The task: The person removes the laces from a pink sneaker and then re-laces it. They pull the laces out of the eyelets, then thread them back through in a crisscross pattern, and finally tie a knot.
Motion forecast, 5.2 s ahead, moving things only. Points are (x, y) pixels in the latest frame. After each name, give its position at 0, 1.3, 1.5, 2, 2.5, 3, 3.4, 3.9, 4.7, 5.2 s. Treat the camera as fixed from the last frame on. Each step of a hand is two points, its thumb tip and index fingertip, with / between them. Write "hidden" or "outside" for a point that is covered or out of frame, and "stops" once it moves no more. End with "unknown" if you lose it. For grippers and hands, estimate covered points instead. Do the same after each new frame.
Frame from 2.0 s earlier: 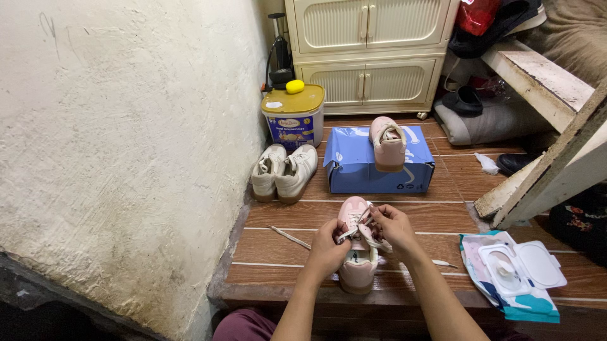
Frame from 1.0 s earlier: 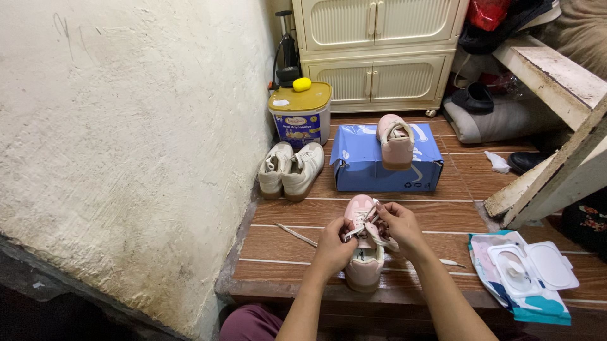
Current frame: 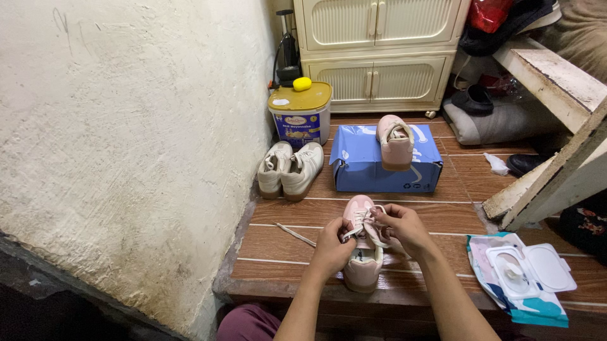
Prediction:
right hand: (377, 212)/(376, 217) (381, 214)/(374, 202) (380, 217)/(373, 208) (397, 191)/(389, 189) (376, 222)/(368, 215) (383, 215)/(378, 215) (388, 212)/(382, 211) (392, 206)/(386, 206) (388, 228)/(383, 214) (394, 217)/(391, 218)

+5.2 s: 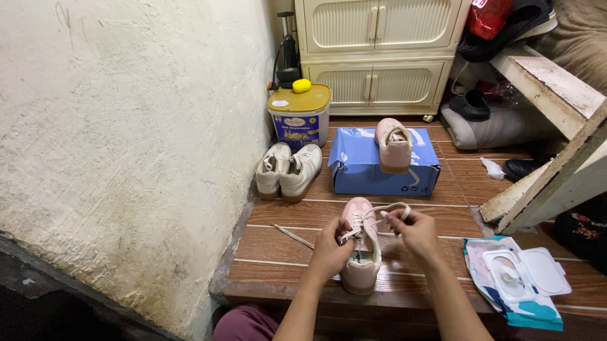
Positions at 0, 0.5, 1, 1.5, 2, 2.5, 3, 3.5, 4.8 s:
left hand: (351, 240)/(349, 232) (351, 239)/(350, 233) (350, 238)/(349, 231) (351, 240)/(349, 230) (355, 232)/(348, 228) (359, 229)/(350, 223) (360, 234)/(353, 225) stops
right hand: (390, 219)/(388, 220) (416, 205)/(413, 207) (436, 204)/(429, 207) (428, 241)/(428, 245) (433, 247)/(432, 221) (368, 240)/(372, 224) (367, 242)/(370, 227) (370, 239)/(372, 228) (375, 239)/(371, 229)

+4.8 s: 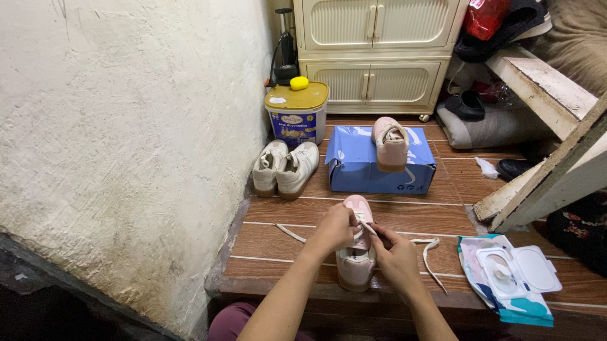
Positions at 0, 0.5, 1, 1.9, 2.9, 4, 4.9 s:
white shoelace: (362, 224) (363, 225) (362, 225) (359, 223) (355, 221) (352, 216) (357, 214)
left hand: (358, 233)/(353, 228) (358, 224)/(354, 223) (356, 224)/(355, 225) (353, 214)/(357, 216) (351, 203)/(351, 200) (345, 204)/(349, 195) (353, 214)/(350, 203)
right hand: (373, 238)/(370, 227) (373, 237)/(372, 227) (369, 244)/(363, 233) (363, 241)/(364, 233) (364, 241)/(363, 230) (354, 219)/(358, 219) (364, 207)/(360, 206)

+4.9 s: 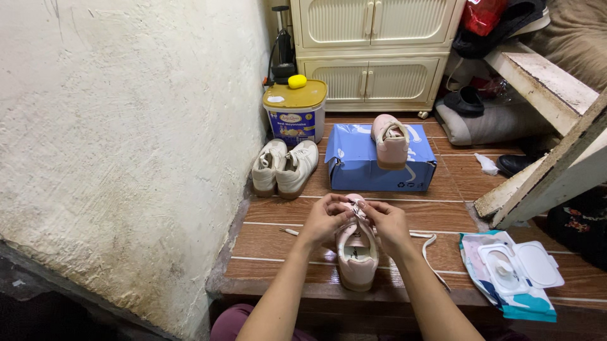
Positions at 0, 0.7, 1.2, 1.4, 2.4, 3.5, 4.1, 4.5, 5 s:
white shoelace: (356, 212) (345, 209) (349, 208) (349, 206) (354, 210) (337, 207) (339, 208) stops
left hand: (351, 212)/(348, 201) (338, 191)/(329, 184) (347, 197)/(340, 187) (341, 199)/(344, 195) (348, 218)/(355, 212) (322, 192)/(326, 194) (324, 198)/(329, 199) (333, 205)/(330, 193) (323, 193)/(317, 183)
right hand: (363, 204)/(359, 204) (355, 222)/(350, 217) (350, 216)/(349, 215) (352, 210)/(351, 210) (358, 198)/(354, 198) (345, 231)/(348, 222) (347, 235)/(349, 221) (351, 230)/(358, 230) (358, 222)/(358, 232)

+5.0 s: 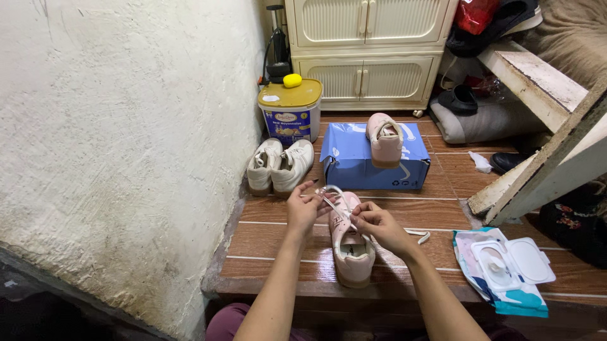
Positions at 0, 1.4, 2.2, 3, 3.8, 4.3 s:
white shoelace: (338, 205) (351, 205) (338, 213) (348, 215) stops
left hand: (318, 192)/(313, 183) (348, 215)/(342, 192) (322, 201)/(322, 194) (345, 218)/(335, 213) (340, 214)/(333, 217) (344, 217)/(335, 212)
right hand: (353, 220)/(353, 230) (356, 198)/(353, 197) (359, 207)/(350, 208) (353, 216)/(363, 218) (360, 207)/(363, 221) (361, 212)/(360, 213)

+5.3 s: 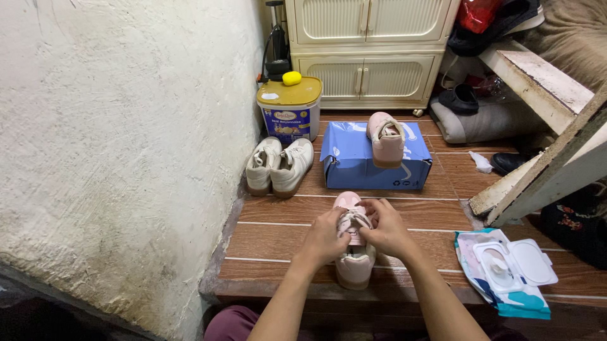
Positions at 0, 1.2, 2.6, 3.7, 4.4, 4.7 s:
right hand: (361, 229)/(361, 206) (360, 241)/(354, 216) (359, 219)/(351, 214) (358, 221)/(356, 219) (358, 216)/(358, 215) (359, 208)/(359, 205)

